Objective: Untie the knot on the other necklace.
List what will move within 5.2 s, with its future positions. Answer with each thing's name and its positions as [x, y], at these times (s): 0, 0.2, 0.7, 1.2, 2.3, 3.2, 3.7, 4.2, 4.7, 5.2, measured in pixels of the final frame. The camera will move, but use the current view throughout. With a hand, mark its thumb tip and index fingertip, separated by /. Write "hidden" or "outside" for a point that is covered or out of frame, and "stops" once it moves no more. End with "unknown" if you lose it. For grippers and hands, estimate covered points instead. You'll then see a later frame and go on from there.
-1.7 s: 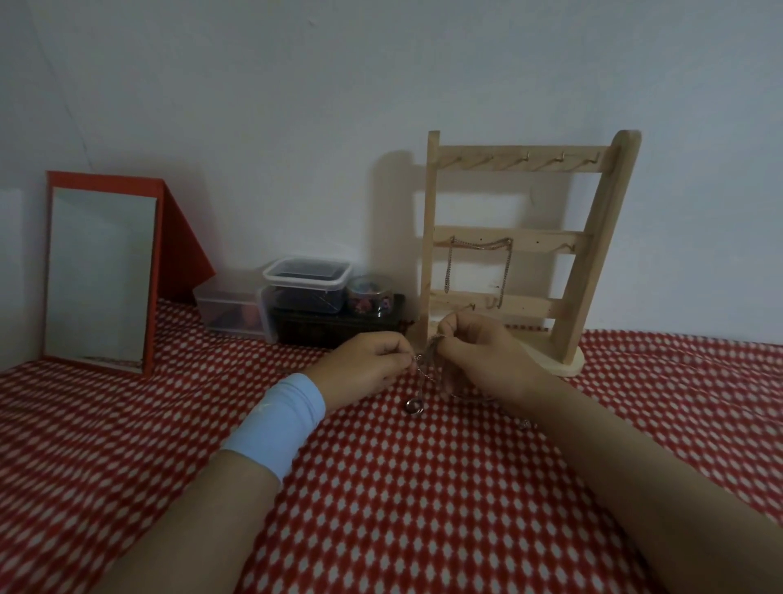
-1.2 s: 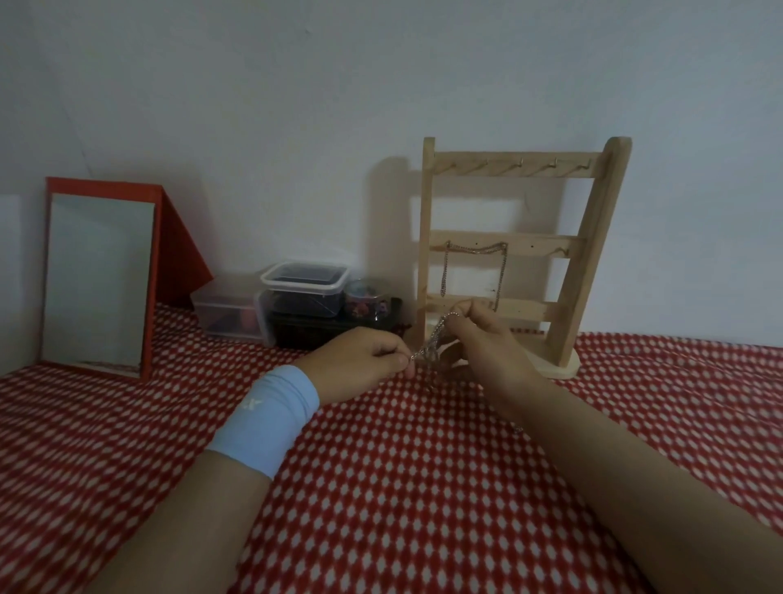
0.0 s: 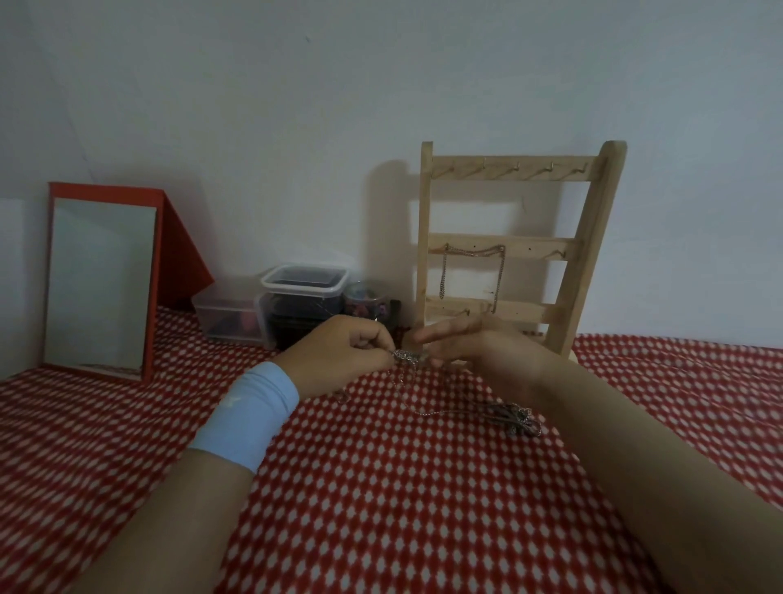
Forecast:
silver chain necklace with ring pendant: [405, 365] [414, 370] [402, 360] [405, 363] [401, 372] [417, 365] [420, 370] [403, 362] [385, 347] [373, 349]
silver chain necklace with spider pendant: [504, 416] [503, 416] [503, 417] [500, 421] [501, 421] [504, 422] [500, 422] [485, 422] [442, 417] [420, 409]
left hand: [395, 358]/[398, 367] [408, 360]/[403, 375] [405, 349]/[404, 359] [405, 342]/[414, 347] [407, 330]/[410, 349] [423, 344]/[428, 345] [418, 347]/[434, 355] [407, 326]/[427, 342] [371, 303]/[385, 315] [344, 300]/[353, 313]
right hand: [429, 353]/[413, 345] [431, 345]/[416, 342] [415, 356]/[410, 363] [419, 347]/[415, 324] [416, 350]/[409, 359] [423, 330]/[417, 347] [432, 341]/[433, 364] [430, 343]/[428, 351] [448, 372]/[455, 370] [462, 347]/[474, 357]

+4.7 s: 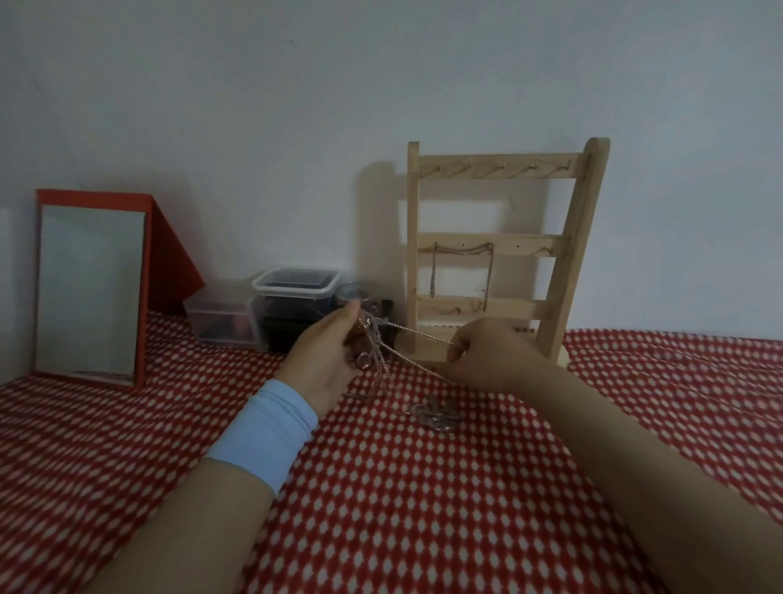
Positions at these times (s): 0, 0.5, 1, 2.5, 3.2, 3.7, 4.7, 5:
silver chain necklace with ring pendant: [376, 347] [364, 349] [370, 357] [401, 362] [423, 365] [403, 349] [392, 375] [389, 370]
silver chain necklace with spider pendant: [433, 415] [412, 408] [402, 401] [402, 401] [404, 401] stops
left hand: [361, 303]/[376, 315] [334, 301]/[343, 314] [361, 308]/[368, 323] [396, 335]/[406, 334] [396, 353]/[406, 371] [363, 320]/[379, 338] [391, 342]/[401, 354] [382, 332]/[393, 348]
right hand: [439, 370]/[446, 368] [453, 345]/[465, 355] [474, 409]/[453, 385] [417, 334]/[415, 348] [420, 324]/[415, 349] [434, 330]/[426, 336] [440, 352]/[416, 341] [438, 346]/[423, 356]

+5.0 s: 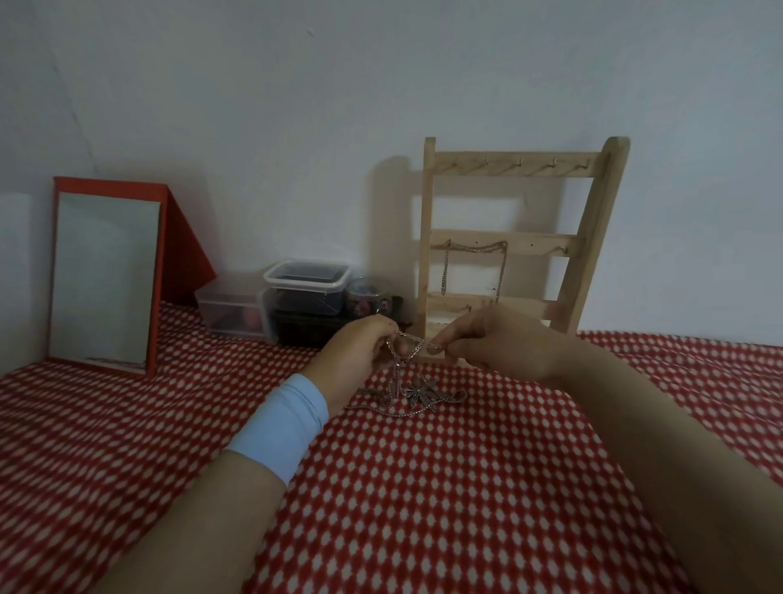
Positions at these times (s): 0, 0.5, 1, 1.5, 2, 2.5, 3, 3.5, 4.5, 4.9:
silver chain necklace with ring pendant: [400, 365] [408, 367] [406, 356] [421, 369] [416, 378] [415, 384] [437, 455] [395, 415] [375, 402] [330, 398]
silver chain necklace with spider pendant: [420, 396] [420, 396] [421, 395] [427, 400] [423, 402] [420, 404] [420, 414] [502, 393] [437, 379] [458, 398]
left hand: [393, 328]/[404, 343] [411, 343]/[424, 339] [408, 324]/[409, 340] [415, 334]/[435, 324] [421, 342]/[431, 324] [410, 334]/[426, 328] [407, 412]/[404, 385] [365, 373]/[380, 371] [405, 355]/[407, 359] [331, 353]/[336, 362]
right hand: [449, 342]/[434, 353] [439, 324]/[435, 339] [430, 332]/[429, 339] [426, 340]/[421, 353] [426, 343]/[422, 355] [429, 338]/[439, 362] [429, 387]/[401, 373] [487, 375]/[511, 387] [435, 365]/[437, 374] [460, 393]/[459, 396]

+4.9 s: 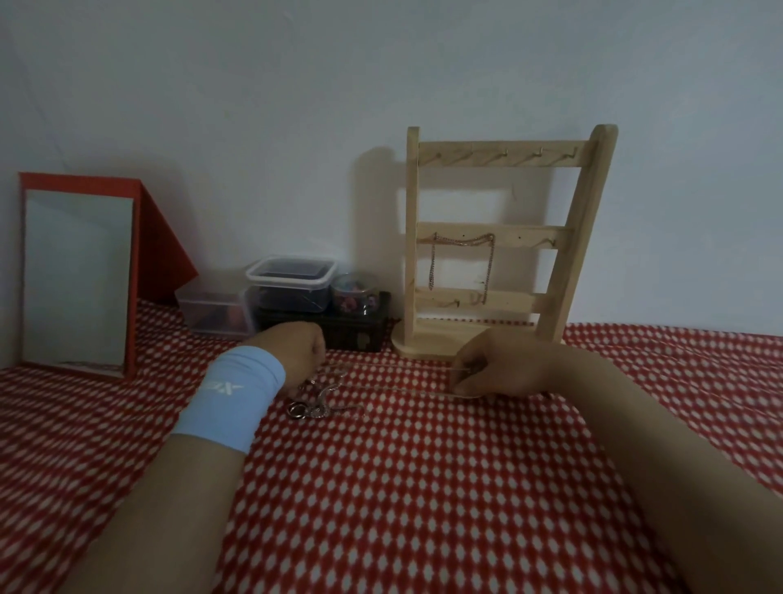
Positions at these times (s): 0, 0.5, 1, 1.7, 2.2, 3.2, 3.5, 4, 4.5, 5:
silver chain necklace with ring pendant: [316, 398] [287, 387] [278, 390] [279, 387] [273, 386] stops
silver chain necklace with spider pendant: [447, 394] [499, 395] [506, 400] [492, 395] [494, 396] [495, 390] [491, 395] [487, 399] [483, 394] [484, 393]
left hand: [316, 352]/[322, 360] [441, 399]/[442, 390] [423, 374]/[428, 372] [424, 350]/[431, 349] [420, 340]/[425, 347] [420, 328]/[423, 332] [409, 328]/[419, 332] [415, 329]/[421, 333] [421, 336]/[418, 332] [409, 334]/[421, 324]
right hand: [448, 390]/[447, 392] [466, 381]/[451, 377] [456, 378]/[441, 368] [427, 349]/[425, 344] [425, 351]/[426, 347] [426, 331]/[420, 332] [418, 335]/[417, 331] [425, 334]/[419, 330] [423, 333]/[418, 334] [424, 332]/[419, 337]

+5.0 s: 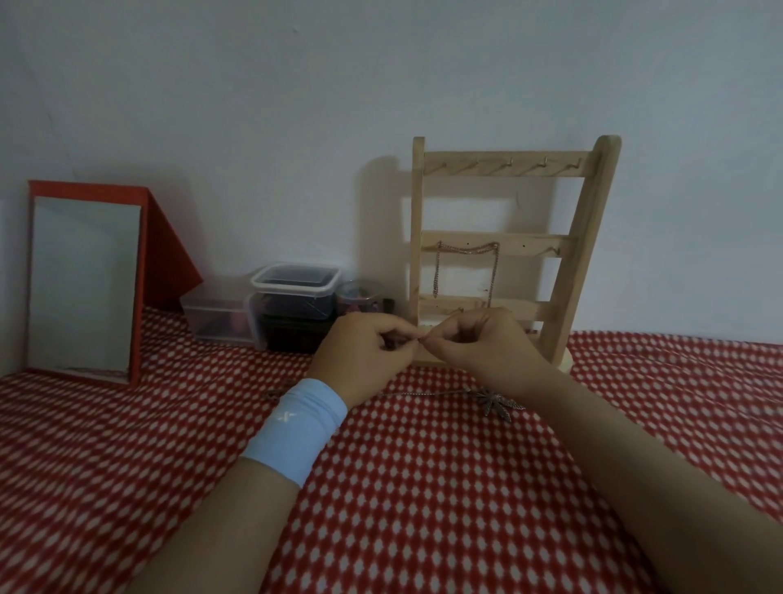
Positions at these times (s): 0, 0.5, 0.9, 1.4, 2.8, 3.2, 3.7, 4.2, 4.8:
silver chain necklace with ring pendant: [276, 394] [277, 394] [278, 396] [280, 395] [362, 427] [348, 404] [355, 406] [361, 405] [376, 390]
left hand: [414, 341]/[426, 331] [421, 336]/[424, 337] [423, 342]/[427, 339] [414, 346]/[426, 336] [402, 372]/[400, 386] [397, 362]/[389, 392] [406, 338]/[410, 363] [405, 347]/[409, 371] [401, 358]/[406, 385]
right hand: [429, 340]/[424, 345] [429, 335]/[423, 344] [427, 350]/[430, 366] [424, 347]/[417, 357] [453, 371]/[446, 364] [435, 333]/[422, 348] [411, 355]/[406, 368] [411, 363]/[380, 323] [412, 362]/[385, 325]

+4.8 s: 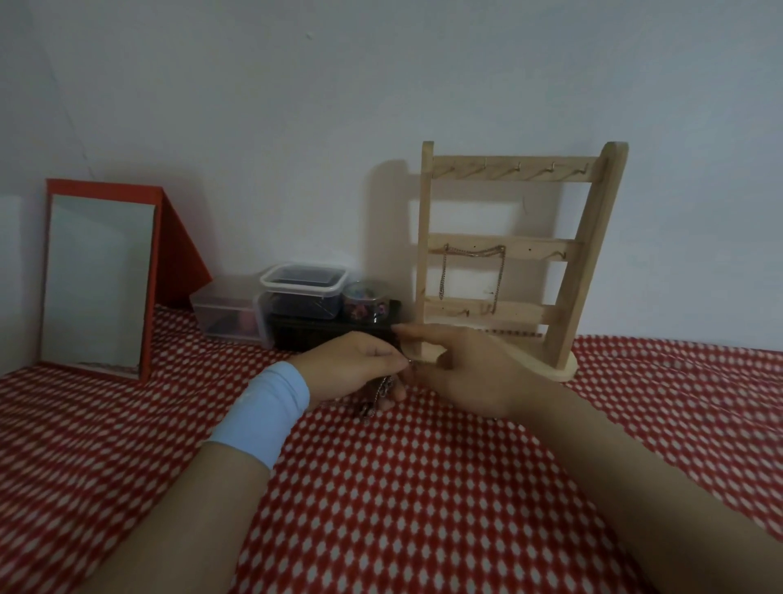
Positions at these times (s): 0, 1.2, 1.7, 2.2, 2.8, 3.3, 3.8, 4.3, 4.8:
silver chain necklace with ring pendant: [382, 389] [391, 386] [396, 380] [398, 383] [398, 371] [412, 373] [407, 365] [417, 384] [415, 379]
left hand: [407, 358]/[412, 385] [412, 347]/[420, 351] [408, 338]/[415, 350] [408, 338]/[416, 345] [382, 373]/[405, 363] [409, 356]/[418, 359] [405, 344]/[416, 351] [403, 376]/[407, 366] [419, 350]/[422, 348]
right hand: [418, 362]/[392, 325] [401, 354]/[415, 380] [418, 353]/[417, 360] [404, 371]/[410, 379] [423, 369]/[417, 370] [425, 351]/[423, 340] [415, 350]/[413, 358] [428, 336]/[424, 368] [424, 331]/[420, 353]

